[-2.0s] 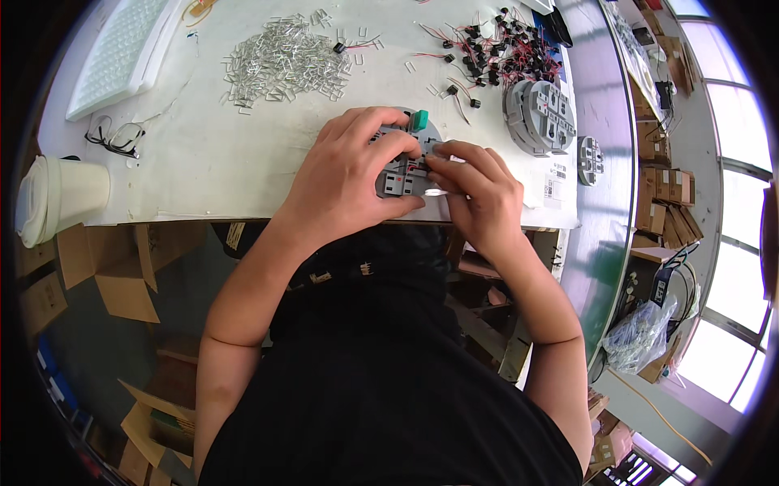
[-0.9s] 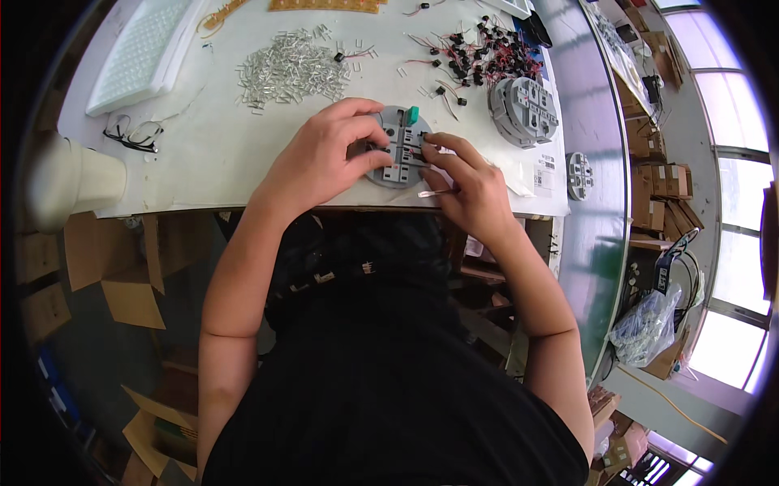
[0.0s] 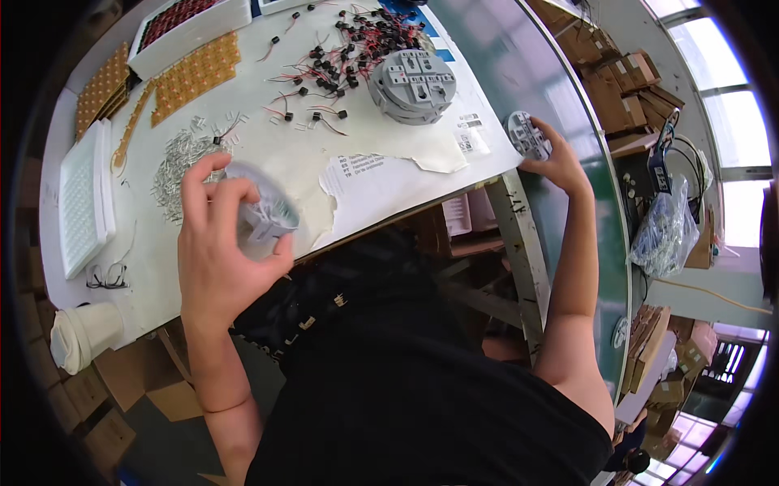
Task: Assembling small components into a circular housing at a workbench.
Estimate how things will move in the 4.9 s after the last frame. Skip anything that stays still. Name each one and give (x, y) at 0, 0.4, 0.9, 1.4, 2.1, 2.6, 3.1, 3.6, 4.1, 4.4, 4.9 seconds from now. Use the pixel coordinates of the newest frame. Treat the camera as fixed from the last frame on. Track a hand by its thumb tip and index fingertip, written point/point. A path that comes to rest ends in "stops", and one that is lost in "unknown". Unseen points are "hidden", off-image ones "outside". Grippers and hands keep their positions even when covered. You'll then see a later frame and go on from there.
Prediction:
round gray plastic housing: (260, 207) (234, 229) (231, 221) (230, 220) (231, 227) (232, 232) (240, 227) (337, 96) (435, 142) stops
round gray plastic housing: (527, 136) (470, 146) (465, 130) stops
round gray plastic housing: (416, 81) (416, 81) (416, 81) (416, 81) (416, 81) (416, 81) (416, 81) (416, 81) (416, 81) (416, 81) (396, 64)
metal tweezers: (424, 198) (475, 170) (257, 221) (250, 222) (245, 226) (242, 229) (262, 210) (470, 109) (572, 82) (386, 26) (272, 71)
left hand: (273, 238)/(251, 195) (269, 258)/(215, 201) (265, 257)/(221, 192) (263, 253)/(220, 191) (267, 255)/(223, 193) (267, 259)/(224, 198) (267, 261)/(226, 199) (270, 184)/(262, 173) (233, 219)/(227, 204) (245, 219)/(240, 205) (237, 223)/(231, 210)
right hand: (523, 155)/(537, 116) (465, 168)/(468, 119) (263, 216)/(280, 209) (259, 220)/(276, 213) (258, 221)/(269, 216) (263, 222)/(267, 220) (268, 231)/(278, 212) (370, 120)/(391, 92) (550, 85)/(562, 93) (392, 41)/(393, 22) (368, 126)/(338, 48)

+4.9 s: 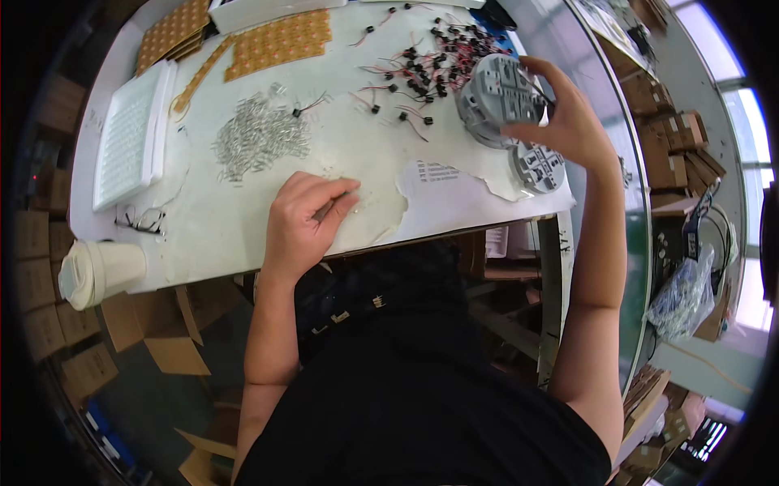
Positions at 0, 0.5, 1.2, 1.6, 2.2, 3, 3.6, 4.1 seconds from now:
round gray plastic housing: (506, 91) (355, 161) (357, 194) (357, 194) (357, 194) (357, 194) (358, 193) (347, 196)
small green plug block: hidden hidden hidden hidden hidden (332, 184) (331, 170) (330, 160)
metal tweezers: (425, 68) (311, 92) (357, 88) (380, 123) (389, 133) (412, 158) (371, 211) (385, 208)
black buzzer with red and black wires: (297, 112) (297, 112) (368, 87) (380, 136) (378, 161) (383, 174) (384, 198) (377, 199)
left hand: (352, 198)/(350, 184) (346, 208)/(328, 154) (294, 170)/(279, 140) (336, 157)/(337, 148) (339, 173)/(333, 168) (335, 186)/(325, 189) (351, 211)/(338, 183) (352, 228)/(323, 162)
right hand: (494, 149)/(488, 70) (318, 118)/(302, 105) (326, 98)/(322, 87) (342, 146)/(337, 126) (349, 170)/(344, 155) (367, 184)/(363, 169) (387, 205)/(375, 197) (381, 210)/(367, 198)

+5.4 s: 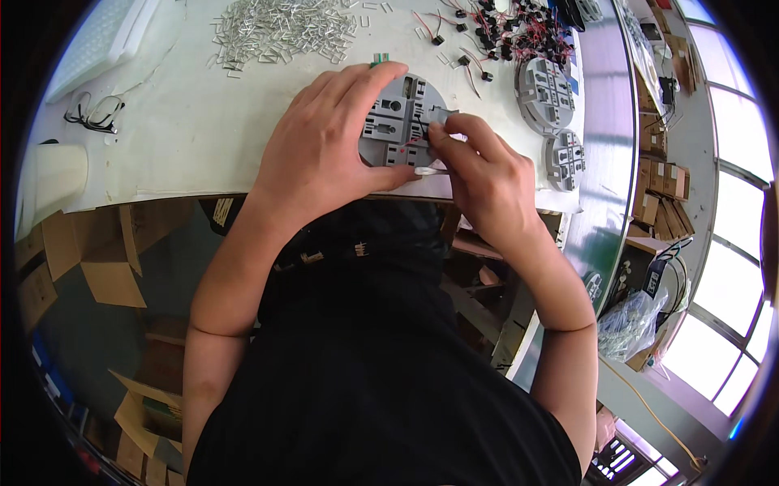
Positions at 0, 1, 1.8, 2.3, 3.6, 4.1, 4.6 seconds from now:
round gray plastic housing: (402, 124) (413, 112) (430, 91) (423, 103) (497, 86) (584, 103) (563, 104)
small green plug block: (380, 60) (380, 60) (386, 85) (391, 94) (483, 47) (585, 76) hidden
metal tweezers: (436, 171) (553, 75) (477, 38) (465, 43) (589, 90) (619, 117) (617, 109)
left hand: (398, 163)/(405, 66) (412, 158)/(413, 57) (399, 82)/(397, 51) (396, 102)/(403, 70) (495, 61)/(497, 38) (581, 102)/(592, 51) (541, 156)/(592, 71)
right hand: (441, 156)/(431, 125) (507, 40)/(477, 75) (456, 59)/(461, 50) (443, 63)/(452, 43) (572, 55)/(553, 69) (635, 87)/(605, 90) (630, 106)/(611, 123)

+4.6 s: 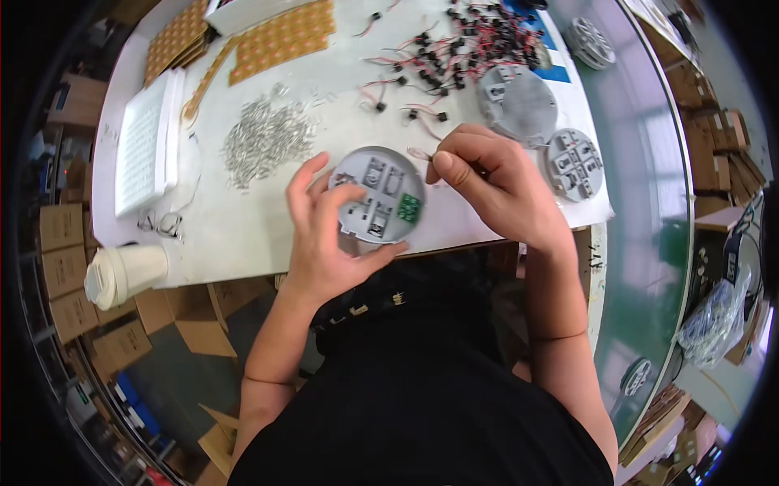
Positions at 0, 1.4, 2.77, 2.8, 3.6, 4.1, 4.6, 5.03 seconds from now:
round gray plastic housing: (375, 194) (322, 222) (341, 218) (341, 218) (707, 179) (504, 288) stops
round gray plastic housing: (593, 40) (593, 40) (593, 40) (593, 40) (593, 40) (625, 127) (517, 73) (361, 195)
round gray plastic housing: (585, 50) (585, 50) (585, 50) (585, 50) (585, 50) (615, 134) (506, 92) (518, 101)
small green plug block: hidden hidden hidden hidden (376, 188) (374, 187) (320, 199) (278, 211)
metal tweezers: (436, 160) (325, 225) (328, 214) (330, 211) hidden hidden hidden (346, 183)
left hand: (393, 239)/(359, 163) (343, 261)/(299, 188) (332, 263)/(293, 197) (331, 263)/(294, 197) (370, 190)/(379, 172) (367, 191)/(376, 175) (327, 207)/(334, 191) (291, 231)/(273, 190)
right hand: (438, 152)/(450, 173) (333, 226)/(361, 233) (334, 226)/(358, 223) (333, 231)/(356, 225) (694, 169)/(697, 182) (628, 141)/(656, 134) (522, 123)/(568, 71) (355, 217)/(333, 163)

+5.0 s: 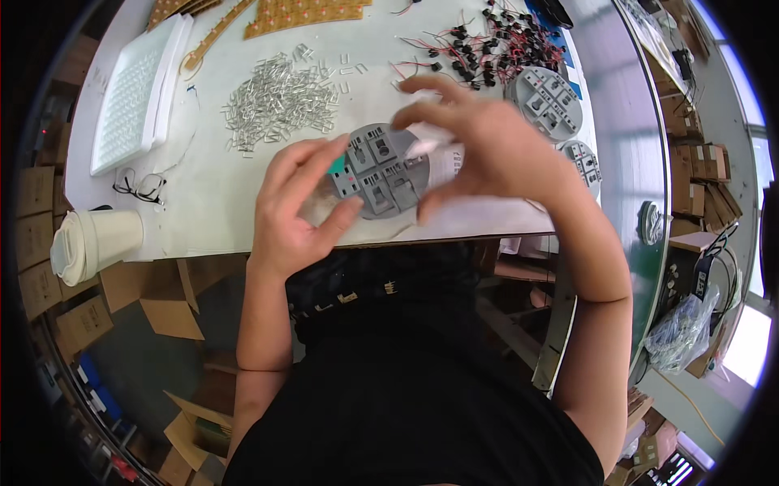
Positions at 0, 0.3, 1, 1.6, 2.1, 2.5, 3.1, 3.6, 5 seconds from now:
round gray plastic housing: (381, 170) (365, 174) (388, 182) (379, 183) (383, 181) (393, 179) (398, 178) (414, 175) (378, 197)
small green plug block: (337, 164) (363, 159) (366, 172) (362, 169) (363, 165) (368, 159) (370, 157) (383, 143) (402, 146)
metal tweezers: (428, 146) (413, 95) (432, 80) (388, 120) (415, 123) (430, 121) (437, 122) (449, 105) (479, 106)
black buzzer with red and black wires: (412, 86) (412, 86) (412, 86) (412, 86) (412, 86) (412, 86) (412, 86) (412, 86) (446, 71)
left hand: (345, 191)/(338, 137) (337, 215)/(351, 143) (375, 231)/(351, 154) (362, 230)/(337, 157) (377, 226)/(355, 152) (399, 222)/(384, 149) (408, 220)/(395, 146) (412, 153)/(410, 124) (391, 154)/(364, 93)
right hand: (429, 185)/(418, 121) (428, 106)/(425, 98) (388, 120)/(398, 114) (366, 157)/(387, 151) (383, 145)/(400, 147) (404, 145)/(418, 146) (414, 148)/(425, 147) (430, 112)/(432, 131) (435, 83)/(430, 81)

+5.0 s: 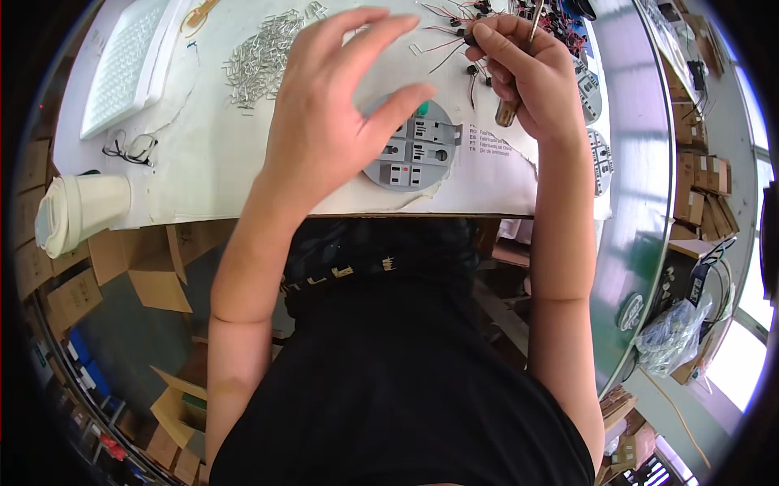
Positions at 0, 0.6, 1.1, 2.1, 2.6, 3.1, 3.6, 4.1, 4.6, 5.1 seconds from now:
round gray plastic housing: (407, 142) (407, 142) (407, 142) (376, 146) (381, 137) (393, 129) (436, 134) (507, 133) (562, 180) (588, 203)
round gray plastic housing: hidden hidden hidden hidden hidden hidden hidden (662, 347) (637, 367) (660, 348)
metal tweezers: (522, 63) (529, 77) (481, 151) (432, 193) (432, 198) (427, 201) (634, 169) (681, 258) hidden hidden
black buzzer with red and black wires: (471, 38) (467, 57) (443, 142) (441, 150) (443, 150) (439, 156) (452, 166) hidden hidden hidden
left hand: (430, 94)/(407, 22) (443, 72)/(442, 68) (408, 155)/(399, 153) (383, 184)/(368, 112) (385, 176)/(373, 106) (387, 170)/(385, 101) (410, 177)/(456, 91) (476, 182)/(509, 127) (542, 227)/(553, 186) (570, 245)/(594, 191)
right hand: (478, 31)/(471, 32) (467, 78)/(468, 50) (452, 155)/(446, 137) (427, 171)/(412, 155) (428, 162)/(415, 141) (432, 156)/(423, 138) (540, 104)/(537, 84) (664, 242)/(665, 243) (636, 361)/(643, 381) (649, 348)/(666, 360)

